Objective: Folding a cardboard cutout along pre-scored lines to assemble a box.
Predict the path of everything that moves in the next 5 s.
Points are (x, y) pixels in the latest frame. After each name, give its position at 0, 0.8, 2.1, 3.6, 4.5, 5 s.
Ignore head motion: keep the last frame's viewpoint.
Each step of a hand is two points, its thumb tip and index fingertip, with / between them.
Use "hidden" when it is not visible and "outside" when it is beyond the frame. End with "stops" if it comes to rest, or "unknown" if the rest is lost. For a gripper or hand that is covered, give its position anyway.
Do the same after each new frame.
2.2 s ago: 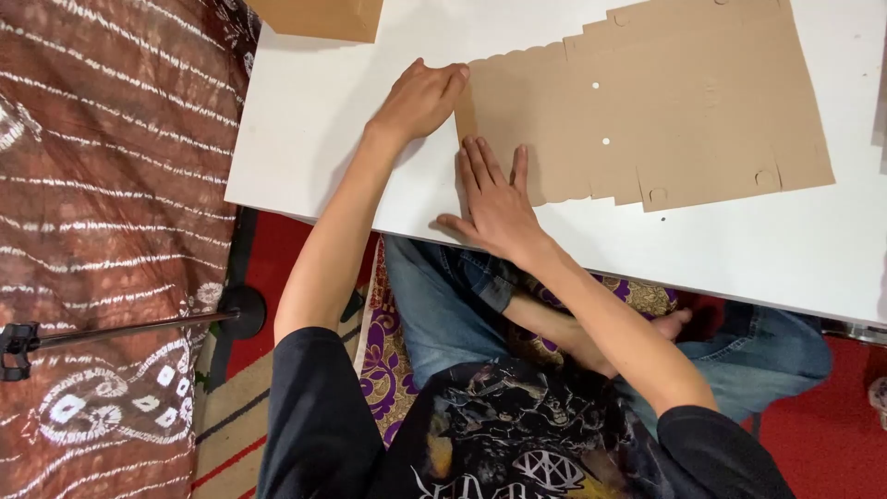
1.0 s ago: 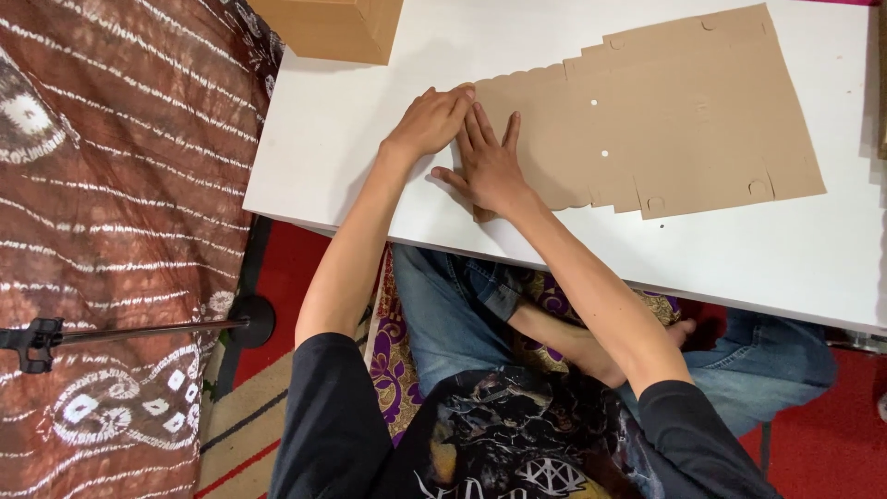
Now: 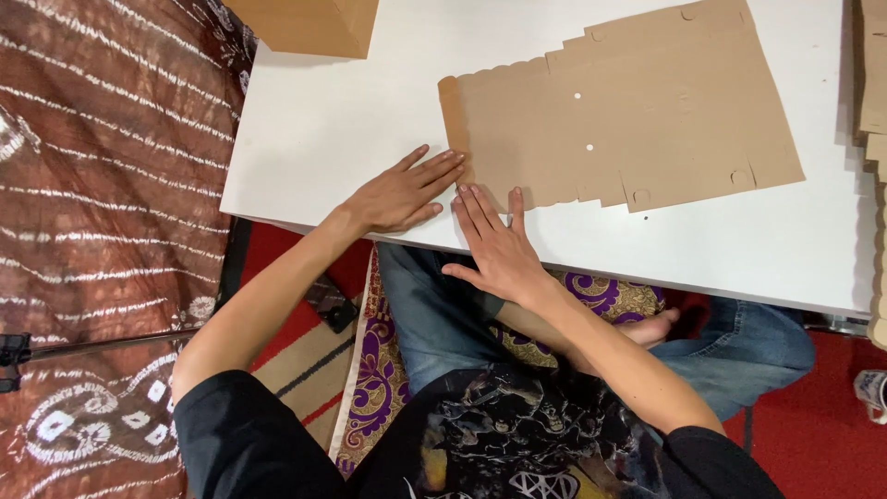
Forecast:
left hand: (447, 208)/(464, 172) (441, 115)/(459, 90) (439, 119)/(455, 88) (438, 116)/(455, 88) (440, 113)/(455, 86) (456, 163)/(469, 126)
right hand: (438, 269)/(453, 200) (436, 197)/(448, 141) (459, 223)/(438, 165) (469, 243)/(447, 182) (451, 234)/(445, 162) (461, 286)/(456, 209)

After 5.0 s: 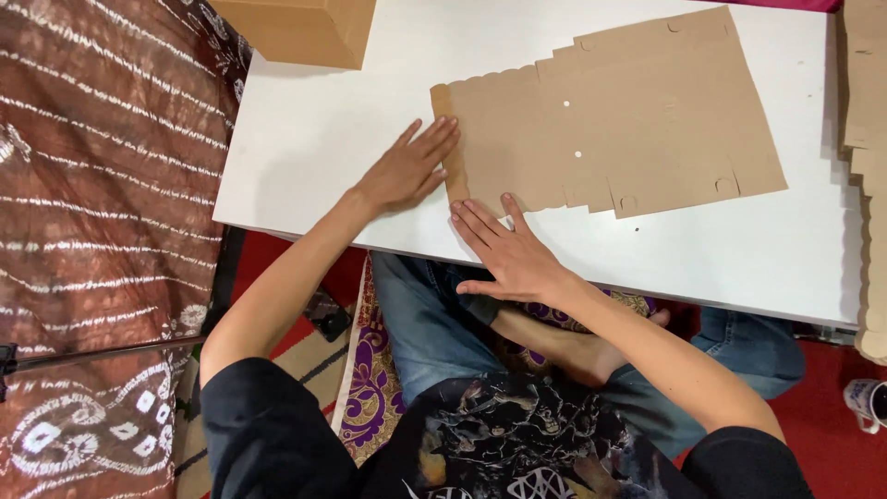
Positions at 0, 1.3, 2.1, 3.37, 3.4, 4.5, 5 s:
left hand: (449, 171)/(462, 135) (429, 118)/(441, 86) (426, 120)/(440, 89) (430, 122)/(447, 96) (430, 122)/(447, 96) (434, 122)/(444, 89) (430, 115)/(437, 80)
right hand: (454, 294)/(449, 217) (423, 166)/(436, 110) (462, 293)/(443, 220) (453, 266)/(439, 194) (455, 274)/(440, 200) (432, 185)/(434, 132) (418, 173)/(424, 109)

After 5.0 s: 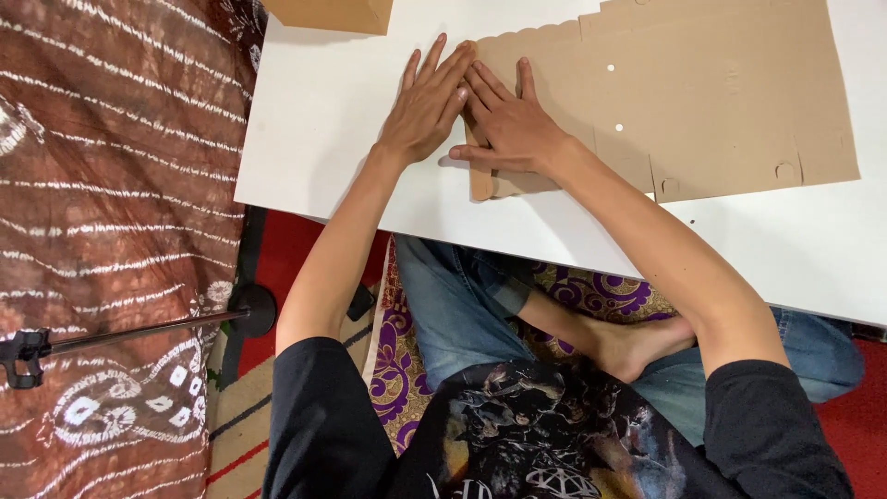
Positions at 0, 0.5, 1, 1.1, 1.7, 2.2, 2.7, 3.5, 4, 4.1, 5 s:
left hand: (463, 88)/(471, 46) (462, 91)/(472, 50) (467, 199)/(489, 162) (462, 190)/(487, 157) (454, 95)/(476, 66) (456, 91)/(473, 55) (457, 94)/(477, 62) (460, 168)/(489, 135) (453, 91)/(477, 69) (453, 94)/(476, 63) (449, 91)/(471, 59)
right hand: (448, 153)/(456, 80) (471, 253)/(469, 172) (477, 268)/(474, 191) (477, 271)/(473, 192) (478, 262)/(473, 188) (449, 148)/(457, 79) (471, 250)/(463, 168) (475, 271)/(469, 193) (476, 257)/(469, 188) (470, 230)/(465, 162) (473, 252)/(463, 169)

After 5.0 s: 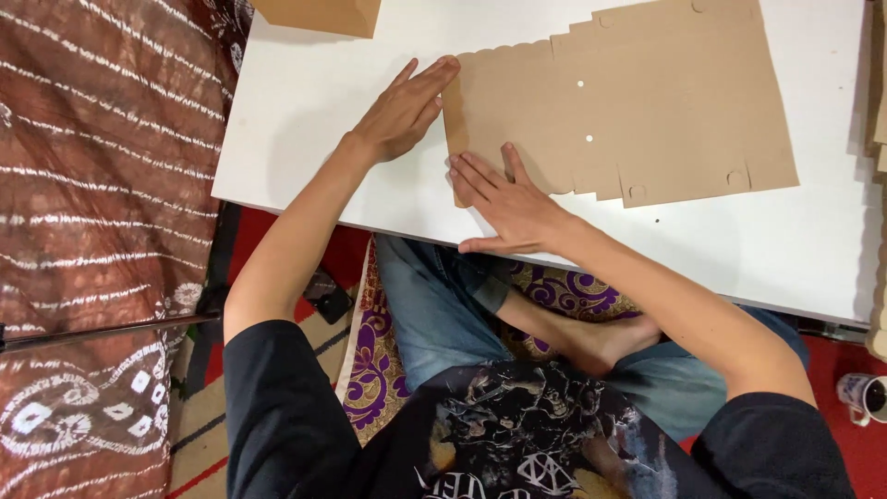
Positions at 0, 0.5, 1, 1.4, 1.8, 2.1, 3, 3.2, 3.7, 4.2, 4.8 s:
flat brown cardboard box cutout: (629, 107) (640, 111) (638, 108) (636, 109) (635, 108) (633, 110) (640, 112) (638, 111) (631, 93) (626, 98) (651, 117)
left hand: (435, 95)/(457, 66) (455, 190)/(479, 152) (433, 114)/(457, 80) (434, 85)/(458, 63) (433, 93)/(455, 66) (428, 94)/(454, 70) (439, 135)/(464, 100) (436, 106)/(460, 78) (436, 97)/(456, 67) (435, 101)/(456, 75) (456, 168)/(485, 140)
right hand: (457, 251)/(448, 171) (467, 274)/(458, 201) (466, 274)/(457, 199) (453, 210)/(451, 144) (442, 183)/(440, 112) (457, 255)/(448, 175) (467, 283)/(454, 208) (464, 272)/(454, 203) (433, 149)/(445, 88) (445, 220)/(443, 140) (471, 266)/(465, 193)

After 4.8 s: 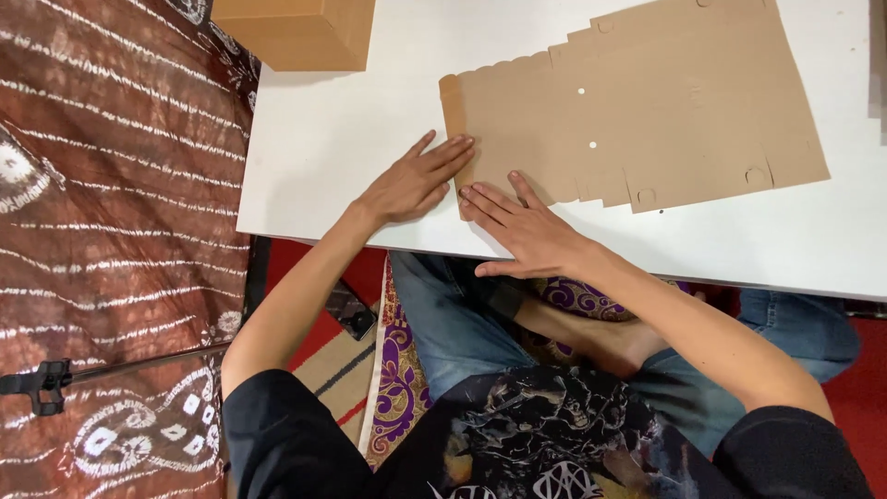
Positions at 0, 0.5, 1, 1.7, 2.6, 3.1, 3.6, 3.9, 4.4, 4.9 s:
left hand: (450, 183)/(476, 153) (437, 107)/(463, 91) (438, 96)/(453, 64) (435, 112)/(455, 80) (443, 108)/(456, 70) (439, 113)/(456, 75) (456, 191)/(465, 151) (454, 180)/(457, 140) (436, 120)/(448, 95) (434, 85)/(436, 110)
right hand: (472, 276)/(461, 206) (468, 258)/(459, 192) (441, 172)/(431, 110) (474, 279)/(450, 214) (448, 197)/(440, 120) (465, 269)/(450, 197) (468, 291)/(454, 220) (467, 289)/(456, 219) (454, 270)/(459, 208) (421, 158)/(441, 101)

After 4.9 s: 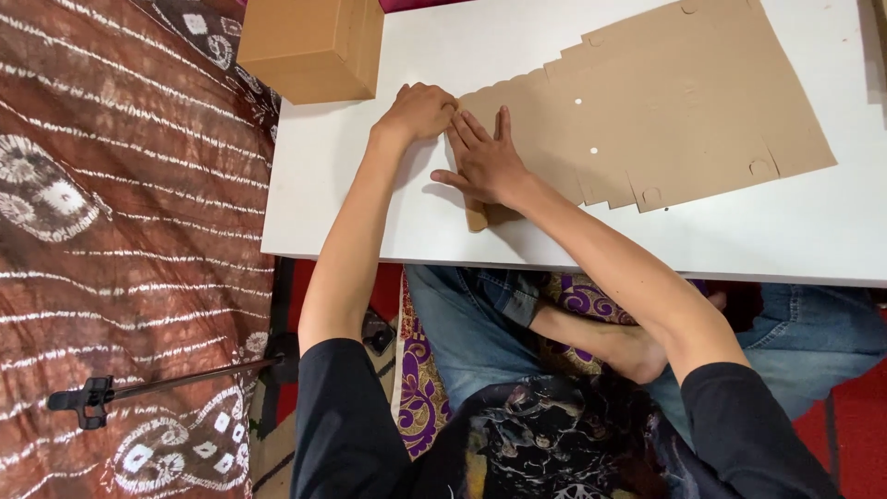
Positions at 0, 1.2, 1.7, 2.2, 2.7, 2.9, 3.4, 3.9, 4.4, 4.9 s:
left hand: (440, 108)/(443, 130) (486, 183)/(472, 156) (451, 129)/(456, 115) (446, 102)/(444, 122) (457, 140)/(456, 120) (474, 191)/(467, 160) (479, 175)/(465, 147) (447, 117)/(446, 139) (448, 117)/(445, 136) (469, 164)/(464, 123)
right hand: (431, 174)/(447, 121) (453, 276)/(455, 217) (446, 268)/(459, 208) (418, 184)/(439, 127) (444, 291)/(463, 222) (445, 285)/(462, 221) (449, 284)/(460, 222) (441, 255)/(460, 196) (419, 184)/(430, 128) (463, 271)/(460, 208)

